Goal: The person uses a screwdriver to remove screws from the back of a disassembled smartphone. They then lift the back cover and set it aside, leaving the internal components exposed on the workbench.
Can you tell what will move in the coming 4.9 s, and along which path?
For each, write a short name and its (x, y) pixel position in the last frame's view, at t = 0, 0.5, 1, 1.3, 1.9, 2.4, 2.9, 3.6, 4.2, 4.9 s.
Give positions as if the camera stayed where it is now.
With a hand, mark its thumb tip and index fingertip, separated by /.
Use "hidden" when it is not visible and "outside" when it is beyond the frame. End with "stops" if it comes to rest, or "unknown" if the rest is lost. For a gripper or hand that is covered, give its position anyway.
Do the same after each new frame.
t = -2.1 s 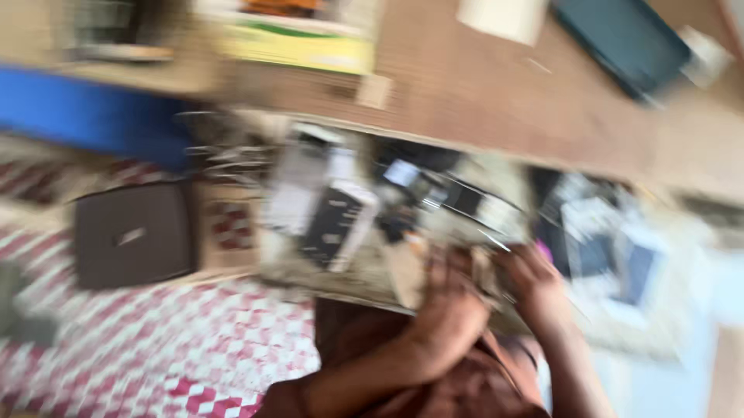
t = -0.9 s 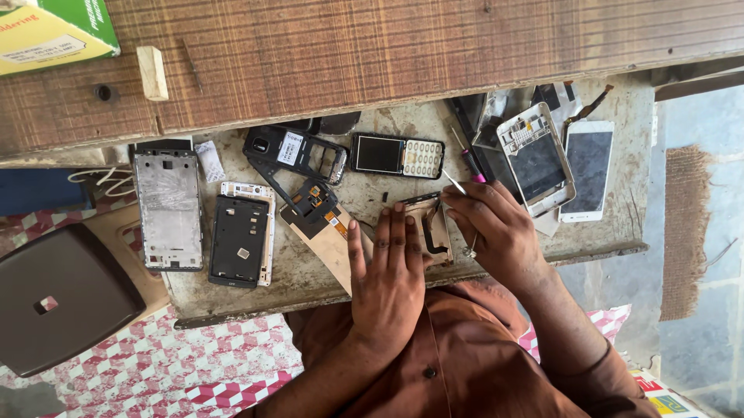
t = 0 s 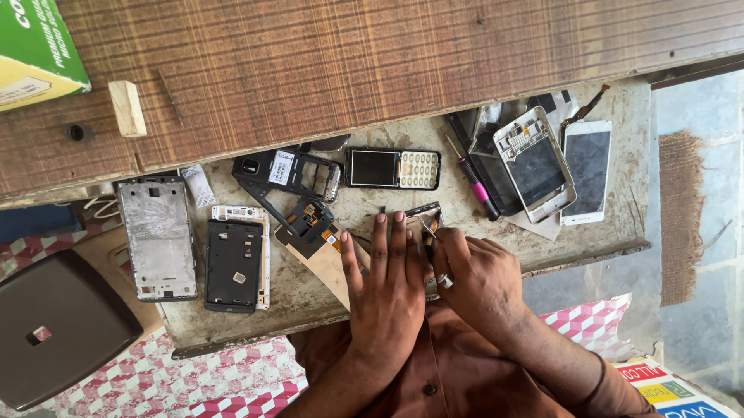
thin silver screwdriver: (434, 242) (434, 244) (432, 242) (434, 239) (433, 234) (429, 236) (429, 236) (428, 236) (439, 232) (451, 240)
left hand: (426, 267)/(406, 236) (415, 268)/(405, 236) (413, 267)/(405, 235) (418, 267)/(403, 236) (412, 262)/(403, 233) (413, 263)/(403, 233) (417, 264)/(404, 235) (412, 263)/(402, 232) (412, 262)/(402, 234) (433, 266)/(401, 239)
right hand: (438, 253)/(446, 244) (440, 252)/(445, 241) (435, 248)/(441, 236) (434, 240)/(446, 238) (433, 243)/(442, 233) (433, 254)/(436, 236) (437, 257)/(438, 239) (427, 249)/(435, 233) (438, 242)/(446, 237) (452, 247)/(454, 238)

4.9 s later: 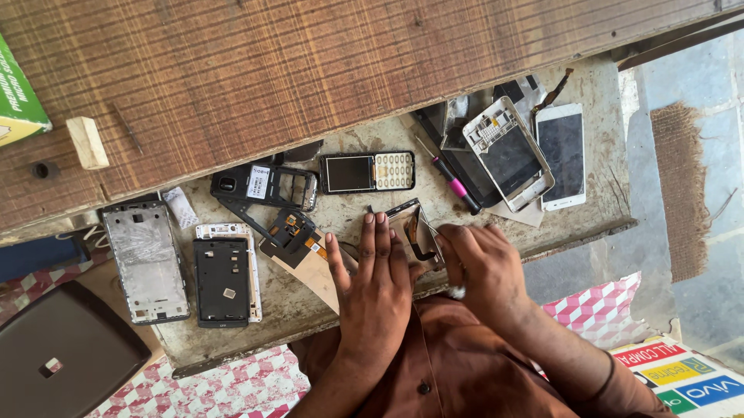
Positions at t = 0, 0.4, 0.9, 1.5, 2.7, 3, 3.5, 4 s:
thin silver screwdriver: (438, 236) (453, 216) (454, 211) (455, 209) (456, 205) (456, 205) (455, 206) (451, 219)
white hollow smartphone frame: (508, 154) (508, 154) (508, 154) (508, 154) (514, 138) (513, 136) (512, 136) (507, 141)
right hand: (441, 243)/(442, 234) (449, 220)/(438, 205) (457, 211)/(442, 203) (458, 207)/(447, 200) (456, 203)/(444, 199) (453, 205)/(445, 200) (454, 207)/(443, 199) (455, 222)/(445, 210)

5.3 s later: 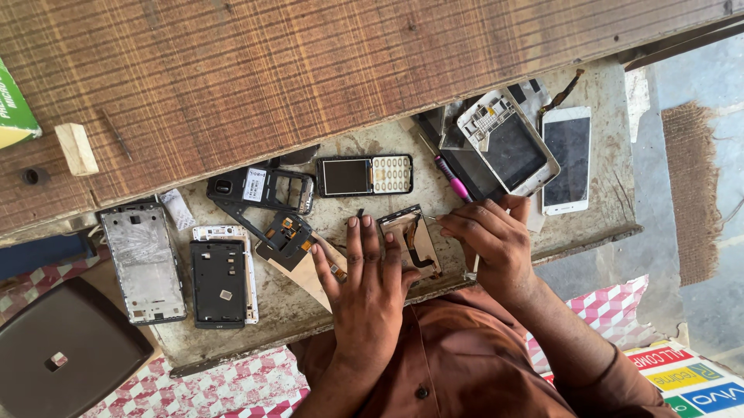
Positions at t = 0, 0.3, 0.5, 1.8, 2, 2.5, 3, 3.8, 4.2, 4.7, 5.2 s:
thin silver screwdriver: (453, 228) (452, 231) (453, 232) (434, 241) (435, 241) (438, 242) (433, 241) stops
left hand: (418, 273)/(388, 235) (416, 272)/(389, 236) (416, 270)/(388, 238) (406, 264)/(387, 239) (408, 266)/(387, 238) (414, 267)/(385, 243) (414, 267)/(387, 238) (397, 267)/(387, 236) (409, 267)/(388, 238) (399, 270)/(389, 236) (407, 267)/(389, 236)
right hand: (447, 234)/(444, 219) (447, 239)/(445, 222) (449, 242)/(446, 225) (436, 243)/(429, 220) (435, 240)/(427, 216) (439, 240)/(430, 220) (433, 242)/(431, 224) (426, 240)/(424, 218) stops

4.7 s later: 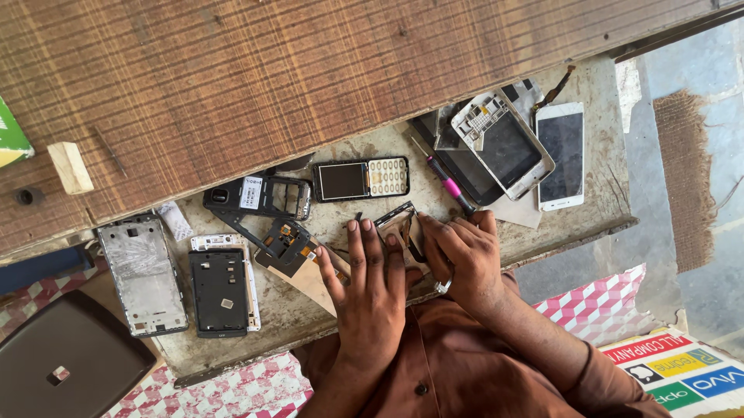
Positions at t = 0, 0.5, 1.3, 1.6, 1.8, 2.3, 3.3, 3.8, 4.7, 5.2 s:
thin silver screwdriver: (428, 237) (429, 235) (428, 233) (429, 234) (429, 235) (426, 233) (424, 231) (416, 231) (413, 232) (418, 235)
left hand: (398, 270)/(388, 237) (407, 266)/(388, 237) (397, 265)/(385, 235) (398, 266)/(387, 240) (393, 269)/(387, 243) (402, 266)/(390, 239) (416, 265)/(390, 225) (401, 262)/(384, 227) (409, 266)/(380, 230) (411, 267)/(384, 233)
right hand: (425, 237)/(423, 216) (427, 235)/(425, 220) (424, 233)/(422, 220) (426, 236)/(425, 219) (426, 235)/(424, 220) (422, 231)/(422, 216) (419, 230)/(418, 214) (415, 229)/(413, 213) (413, 229)/(406, 211) (417, 230)/(412, 216)

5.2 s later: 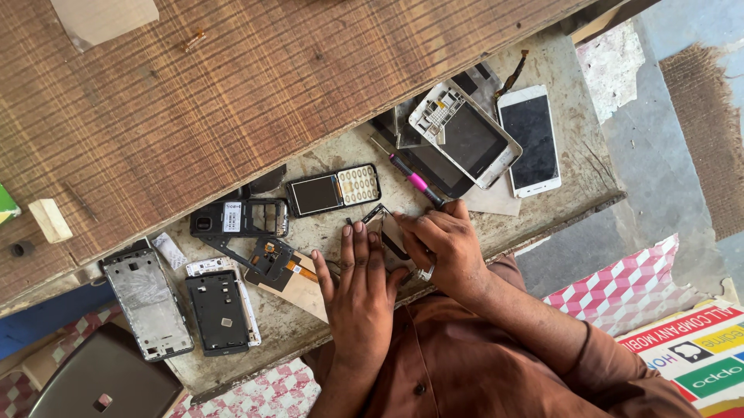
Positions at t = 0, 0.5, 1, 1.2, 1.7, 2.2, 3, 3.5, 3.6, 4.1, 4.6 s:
right hand: (404, 231)/(397, 218) (410, 232)/(400, 216) (411, 234)/(402, 216) (411, 234)/(402, 216) (415, 236)/(404, 217) (417, 237)/(405, 216) (414, 245)/(400, 215) (410, 239)/(401, 218) (413, 236)/(403, 218) (410, 240)/(398, 217) (413, 242)/(398, 214)

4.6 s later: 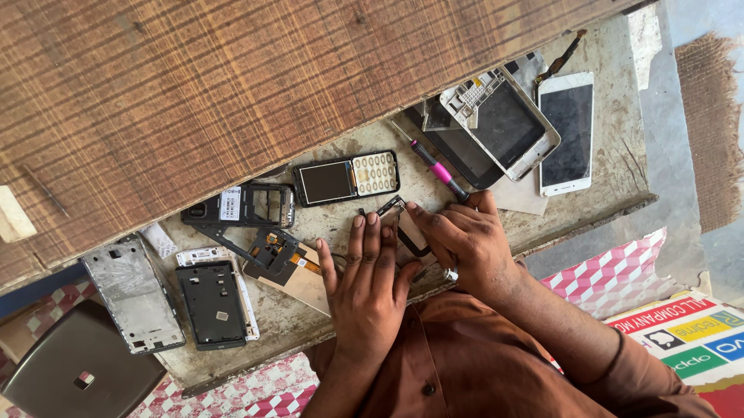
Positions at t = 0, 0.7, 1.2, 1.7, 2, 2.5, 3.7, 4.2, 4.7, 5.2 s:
thin silver screwdriver: (424, 232) (426, 233) (425, 234) (427, 233) (426, 234) (427, 238) (430, 237) (426, 238) (423, 238) (447, 229)
right hand: (424, 234)/(410, 204) (432, 238)/(413, 204) (429, 240)/(412, 205) (431, 239)/(416, 205) (433, 240)/(416, 206) (430, 242)/(415, 209) (428, 234)/(415, 208) (429, 236)/(410, 209) (426, 238)/(407, 208) (436, 221)/(428, 190)

